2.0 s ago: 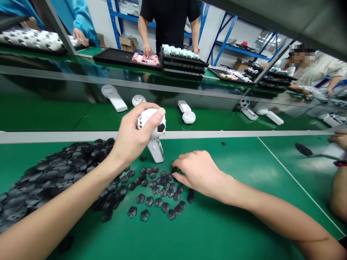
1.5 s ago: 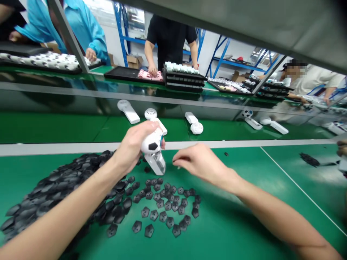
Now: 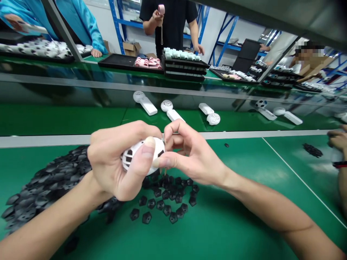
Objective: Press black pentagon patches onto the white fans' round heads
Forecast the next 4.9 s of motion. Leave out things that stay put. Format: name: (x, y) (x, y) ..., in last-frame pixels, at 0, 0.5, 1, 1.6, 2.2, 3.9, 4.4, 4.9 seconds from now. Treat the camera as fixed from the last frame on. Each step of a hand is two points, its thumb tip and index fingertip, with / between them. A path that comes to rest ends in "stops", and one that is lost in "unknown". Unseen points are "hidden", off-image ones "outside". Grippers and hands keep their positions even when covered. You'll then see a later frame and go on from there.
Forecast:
white handheld fan with round head: (143, 156) (143, 132) (144, 132) (160, 160) (170, 173) (158, 137) (152, 115) (153, 111)
black pentagon patch: (161, 154) (138, 120) (134, 112) (148, 128) (160, 140) hidden hidden hidden
black pentagon patch: hidden (171, 178) (168, 176) (170, 142) (165, 152) hidden hidden hidden
black pentagon patch: hidden hidden hidden hidden hidden (192, 142) (181, 147) (174, 141)
left hand: (157, 138)/(163, 152) (132, 93)/(135, 106) (132, 95)/(133, 110) (152, 124)/(153, 127) (163, 134)/(163, 141) (166, 125)/(158, 136) (167, 143)/(155, 116) (156, 133)/(166, 131)
right hand: (147, 169)/(165, 146) (174, 182)/(176, 178) (173, 172)/(177, 179) (173, 143)/(166, 142) (157, 158)/(166, 152) (192, 145)/(189, 145) (177, 158)/(172, 149) (170, 148)/(176, 143)

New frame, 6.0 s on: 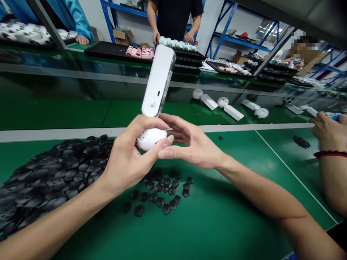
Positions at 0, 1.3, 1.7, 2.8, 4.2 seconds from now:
white handheld fan with round head: (156, 97) (124, 101) (123, 101) (128, 99) (153, 118)
black pentagon patch: hidden hidden hidden (158, 170) (149, 140)
left hand: (169, 135)/(164, 129) (140, 111)/(136, 107) (141, 111)/(136, 108) (125, 102)/(139, 109) (144, 129)/(142, 113)
right hand: (158, 153)/(156, 116) (171, 174)/(170, 172) (171, 170)/(172, 173) (157, 176)/(157, 171) (144, 135)/(154, 142)

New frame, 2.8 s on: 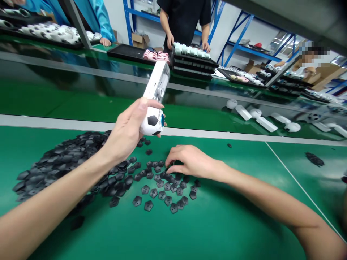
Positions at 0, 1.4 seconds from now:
white handheld fan with round head: (155, 100) (173, 118)
black pentagon patch: (168, 169) (170, 138)
left hand: (154, 102)/(161, 109) (166, 128)/(164, 113)
right hand: (166, 174)/(166, 169) (170, 132)/(172, 141)

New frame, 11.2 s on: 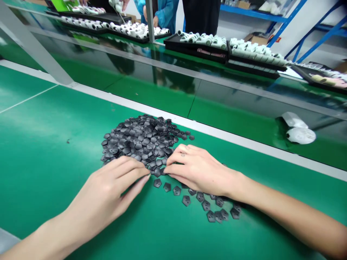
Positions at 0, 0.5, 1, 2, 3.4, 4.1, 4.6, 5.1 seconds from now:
left hand: (145, 177)/(150, 175) (151, 176)/(156, 172) (156, 171)/(154, 177) (161, 168)/(161, 166) (182, 136)/(179, 138) (165, 159)/(166, 157) (172, 147)/(172, 153) (181, 140)/(179, 138)
right hand: (168, 175)/(166, 173) (178, 205)/(170, 183) (164, 165)/(166, 161) (171, 161)/(167, 162) (203, 151)/(199, 152) (171, 153)/(170, 152) (204, 145)/(205, 147) (203, 136)/(199, 137)

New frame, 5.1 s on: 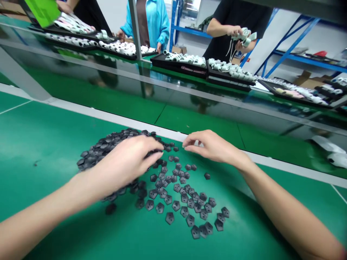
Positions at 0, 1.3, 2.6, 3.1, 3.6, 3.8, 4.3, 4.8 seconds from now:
left hand: (164, 154)/(164, 152) (148, 162)/(147, 156) (162, 154)/(162, 160) (158, 157)/(160, 164) (159, 162)/(160, 165) (159, 160)/(160, 160) (157, 155)/(158, 152) (158, 154)/(158, 155)
right hand: (186, 148)/(183, 150) (155, 157)/(149, 154) (161, 151)/(161, 151) (180, 132)/(174, 128) (173, 163)/(173, 167) (171, 161)/(175, 166) (173, 146)/(169, 144) (171, 151)/(174, 150)

